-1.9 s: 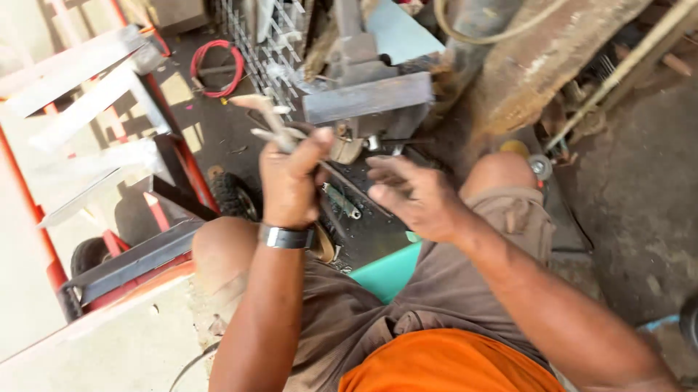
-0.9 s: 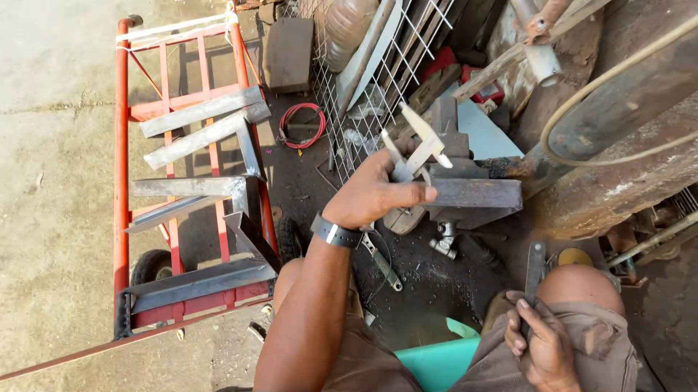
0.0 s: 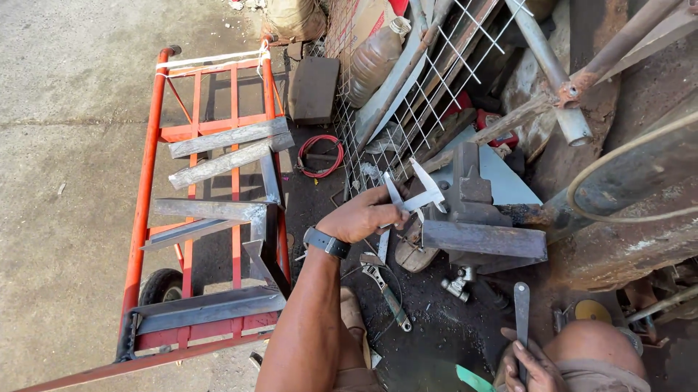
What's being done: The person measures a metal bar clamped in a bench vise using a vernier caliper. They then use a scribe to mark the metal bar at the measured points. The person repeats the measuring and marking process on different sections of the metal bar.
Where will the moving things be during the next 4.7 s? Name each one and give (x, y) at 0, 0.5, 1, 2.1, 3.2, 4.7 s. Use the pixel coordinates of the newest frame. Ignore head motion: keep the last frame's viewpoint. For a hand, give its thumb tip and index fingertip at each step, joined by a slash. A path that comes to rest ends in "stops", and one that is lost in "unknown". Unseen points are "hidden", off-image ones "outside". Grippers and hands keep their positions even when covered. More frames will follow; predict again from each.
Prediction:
silver vernier caliper: (395, 212) (379, 216) (373, 222) (361, 228) (364, 231) (334, 222)
dark pointed metal scribe (divider): (522, 327) (524, 324) (623, 354) (540, 375) (544, 321) (423, 320)
left hand: (403, 216)/(405, 216) (400, 212)/(391, 223) (394, 216)/(374, 229) (421, 229)/(407, 226) (423, 232)/(413, 225) (312, 173)/(328, 185)
right hand: (517, 347)/(504, 328) (521, 349)/(506, 330) (607, 353)/(571, 337) (483, 350)/(487, 343) (495, 288)/(497, 279) (426, 339)/(424, 329)

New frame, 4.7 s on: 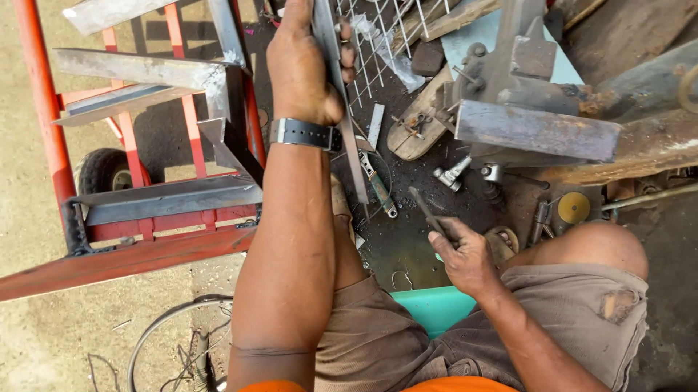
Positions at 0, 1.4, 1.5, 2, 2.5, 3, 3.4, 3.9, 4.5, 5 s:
silver vernier caliper: (336, 87) (302, 62) (302, 62) (312, 57) (303, 34) (358, 61) (341, 43) (397, 20) (335, 98) (340, 108)
dark pointed metal scribe (divider): (430, 216) hidden hidden hidden (337, 70) (381, 88) (358, 70) hidden hidden hidden
metal try square: (374, 128) (374, 128) (374, 128) (395, 130) (467, 217) (516, 127) (517, 127) (480, 143) (477, 135) (479, 137)
left hand: outside/(328, 19) (270, 45)/(299, 46) (272, 48)/(306, 49) (279, 36)/(316, 40) outside (330, 0)/(357, 23) outside/(350, 12) outside/(391, 33) (408, 86)/(352, 92) (412, 103)/(373, 111)
right hand: (432, 236)/(429, 224) (369, 146)/(368, 142) (367, 145)/(366, 140) (382, 151)/(386, 145) (514, 215)/(508, 206) (547, 83)/(531, 57) (528, 96)/(560, 88) (508, 113)/(513, 86) (507, 107)/(512, 79) (507, 111)/(517, 73)

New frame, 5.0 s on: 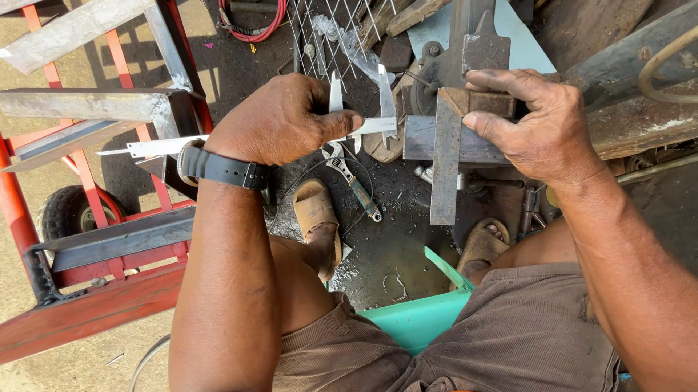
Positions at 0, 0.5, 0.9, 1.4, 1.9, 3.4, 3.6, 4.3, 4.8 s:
silver vernier caliper: (278, 137) (298, 137) (309, 132) (317, 129) stops
metal try square: (446, 145) (452, 144) (453, 141) (454, 139) (465, 134) (454, 133) stops
left hand: (358, 122)/(316, 135) (383, 130)/(330, 137) (398, 130)/(343, 134) (407, 125)/(354, 131) stops
right hand: (468, 118)/(474, 75) (468, 119)/(474, 77) (468, 120)/(474, 81) (472, 117)/(478, 78) (485, 114)/(488, 83) (486, 116)/(475, 97) (486, 114)/(476, 96) (481, 112)/(474, 96) (479, 112)/(472, 97)

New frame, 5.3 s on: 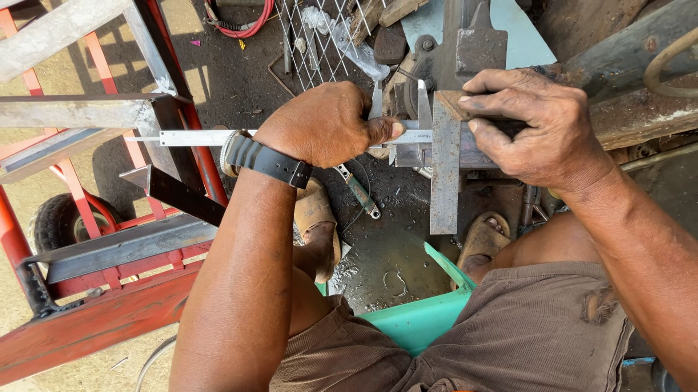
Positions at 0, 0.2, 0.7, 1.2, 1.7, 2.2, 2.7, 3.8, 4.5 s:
silver vernier caliper: (305, 137) (307, 138) (306, 137) (307, 135) (247, 83) (3, 186) (60, 154) (131, 161) (136, 166)
metal try square: (446, 151) (447, 151) (446, 153) (446, 152) (449, 150) (443, 147) (450, 153) (463, 151) (462, 148)
left hand: (403, 127)/(342, 137) (403, 128)/(343, 138) (404, 129)/(343, 138) (404, 130)/(346, 140) (290, 38)/(266, 57) (9, 85)/outside outside/(8, 161) (95, 117)/(98, 152) (108, 163)/(111, 148)
right hand: (473, 118)/(466, 102) (474, 117)/(468, 102) (454, 134)/(468, 104) (451, 149)/(470, 104) (452, 143)/(471, 105) (451, 138)/(465, 103) (452, 147)/(470, 109) (468, 143)/(482, 98) (468, 140)/(482, 97)

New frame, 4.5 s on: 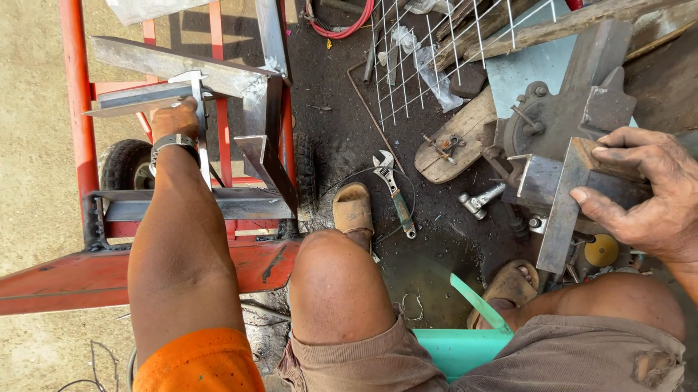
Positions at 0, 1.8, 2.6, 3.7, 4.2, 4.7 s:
silver vernier caliper: (201, 131) (303, 227) stops
dark pointed metal scribe (divider): hidden (263, 54) (481, 242) (458, 195) (545, 208) (563, 211)
left hand: (185, 122)/(191, 109) outside (478, 195)/(470, 205) (445, 179)/(447, 162) (579, 207)/(553, 199) (595, 211)/(571, 206)
right hand: (576, 190)/(606, 155) (569, 184)/(599, 150) (568, 191)/(593, 141) stops

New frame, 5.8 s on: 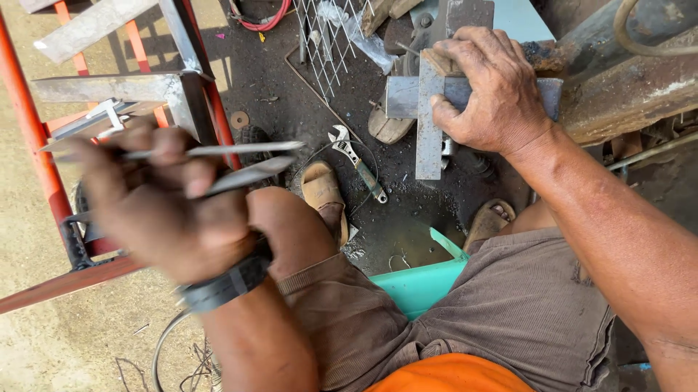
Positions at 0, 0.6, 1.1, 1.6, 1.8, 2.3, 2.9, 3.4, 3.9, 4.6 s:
dark pointed metal scribe (divider): (185, 155) (159, 229) (190, 195) (164, 191) (199, 180) (248, 197) (257, 155) (330, 111) (339, 108) (350, 115)
left hand: (67, 145)/(117, 149) (137, 230)/(149, 222) (175, 184)/(191, 182) (149, 173)/(173, 181) (197, 162)/(211, 174) (246, 184)/(255, 181) (256, 146)/(275, 139) (336, 105)/(330, 111) (346, 103)/(340, 108) (358, 110)/(355, 115)

